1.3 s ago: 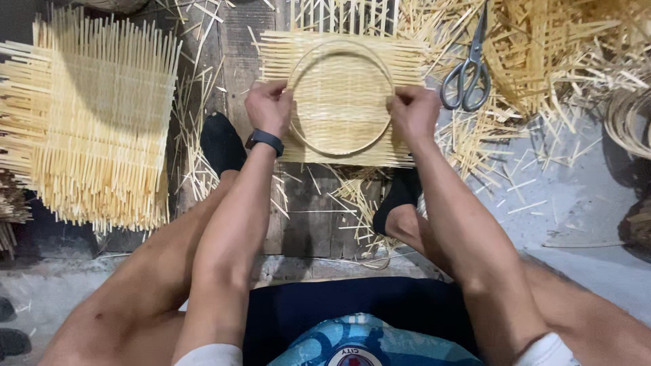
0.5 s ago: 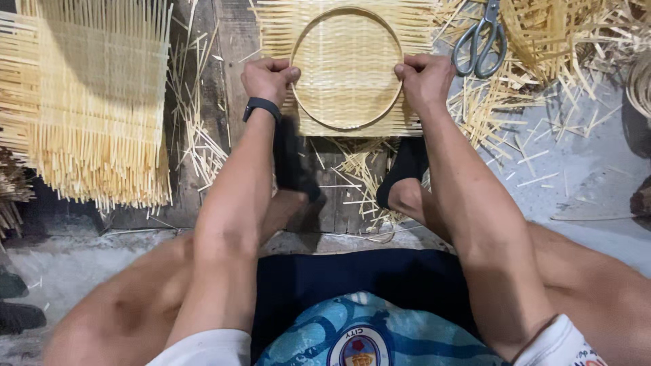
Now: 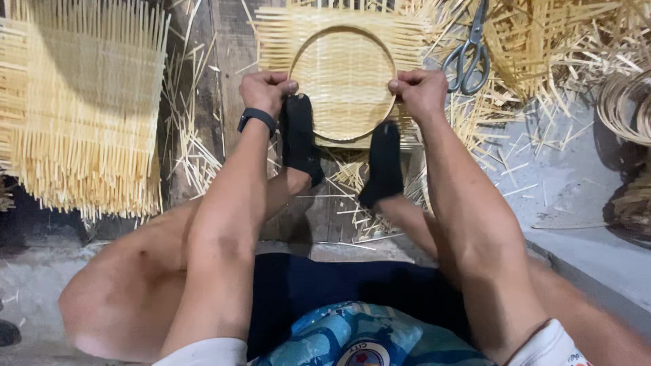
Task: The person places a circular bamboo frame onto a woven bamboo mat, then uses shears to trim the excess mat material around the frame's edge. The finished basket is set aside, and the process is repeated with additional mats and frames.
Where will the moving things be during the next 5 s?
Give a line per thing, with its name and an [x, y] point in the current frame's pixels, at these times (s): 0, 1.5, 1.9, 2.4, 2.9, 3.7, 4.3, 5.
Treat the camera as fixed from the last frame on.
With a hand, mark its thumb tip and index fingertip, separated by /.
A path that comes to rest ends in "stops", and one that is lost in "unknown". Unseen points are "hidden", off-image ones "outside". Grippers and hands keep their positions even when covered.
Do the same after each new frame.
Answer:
circular bamboo frame: [342, 83] [339, 85] [342, 92] [337, 91] [348, 96] [323, 88] [320, 87] [324, 94]
woven bamboo mat: [342, 79] [339, 82] [343, 89] [336, 92] [349, 94] [325, 84] [321, 82] [325, 89]
large metal shears: [472, 51] [472, 51] [472, 51] [472, 51] [472, 51] [434, 76] [424, 86] [408, 119]
left hand: [293, 87]/[284, 79] [336, 25]/[322, 46] [336, 26]/[321, 46] [290, 53]/[284, 53] [340, 51]/[331, 22] [309, 88]/[272, 61] [341, 103]/[301, 50] [344, 117]/[324, 52]
right hand: [393, 87]/[396, 82] [359, 25]/[358, 35] [369, 31]/[362, 54] [293, 42]/[310, 49] [424, 31]/[429, 22] [424, 98]/[437, 91] [399, 94]/[392, 101] [407, 125]/[419, 114]

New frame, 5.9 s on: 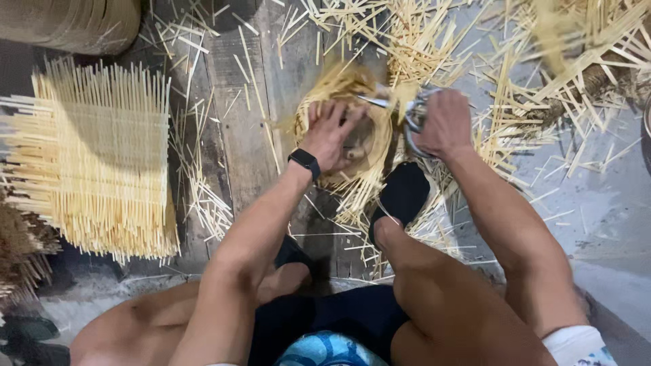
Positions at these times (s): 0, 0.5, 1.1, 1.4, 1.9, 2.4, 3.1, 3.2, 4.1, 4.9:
circular bamboo frame: [344, 135] [343, 138] [336, 137] [337, 138] [333, 140] [337, 146] [336, 144] [338, 146] [337, 143] [348, 146]
woven bamboo mat: [344, 132] [343, 137] [336, 135] [337, 136] [333, 139] [337, 145] [336, 144] [338, 146] [337, 143] [348, 146]
round wooden mold with handle: [348, 138] [348, 145] [341, 140] [341, 141] [333, 140] [339, 148] [340, 144] [342, 147] [337, 146] [347, 148]
large metal shears: [405, 107] [400, 109] [407, 109] [406, 110] [405, 111] [398, 106] [403, 113] [395, 111] [491, 96] [496, 100]
left hand: [358, 155]/[362, 98] [347, 166]/[378, 125] [363, 150]/[338, 118] [360, 164]/[350, 124] [360, 157]/[310, 111] [339, 171]/[344, 119] [333, 167]/[335, 112] [332, 169]/[344, 113] [330, 109]/[313, 92] [308, 97]/[306, 95]
right hand: [421, 127]/[439, 118] [415, 112]/[427, 104] [421, 117]/[433, 107] [416, 115]/[432, 109] [421, 118]/[434, 111] [413, 115]/[411, 103] [431, 122]/[435, 108] [417, 120]/[426, 110] [510, 78]/[515, 74] [423, 119]/[415, 125]

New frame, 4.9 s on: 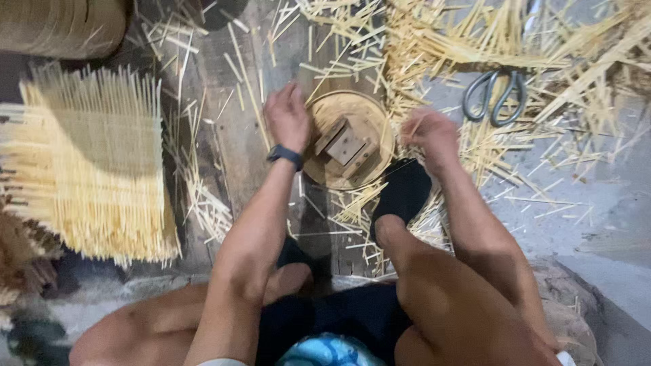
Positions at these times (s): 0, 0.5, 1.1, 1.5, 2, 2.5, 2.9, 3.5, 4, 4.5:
circular bamboo frame: [346, 140] [346, 142] [334, 123] [349, 115] [299, 120] [310, 53] outside outside outside hidden
woven bamboo mat: [346, 140] [346, 142] [334, 123] [349, 113] [299, 120] [310, 53] outside outside outside hidden
round wooden mold with handle: [345, 142] [346, 142] [340, 123] [370, 120] [432, 121] [428, 137] [437, 146] [409, 135] [340, 119] [339, 119]
woven bamboo mat: [90, 163] [90, 163] [90, 163] [90, 163] [90, 163] [90, 163] [90, 163] [90, 163] [90, 163] [63, 142]
left hand: [302, 91]/[301, 89] [302, 135]/[294, 132] [308, 150]/[311, 147] [335, 136]/[333, 107] [254, 92]/[254, 90] [295, 124]/[309, 104] outside [215, 12]/outside [254, 126]/[236, 110] [109, 155]/[109, 162]
right hand: [422, 111]/[415, 118] [391, 145]/[391, 145] [380, 142]/[385, 143] [358, 146]/[364, 131] [447, 143]/[443, 141] [438, 155]/[438, 138] [448, 163]/[448, 151] [431, 153]/[423, 141] [382, 127]/[373, 127] [402, 118]/[399, 118]

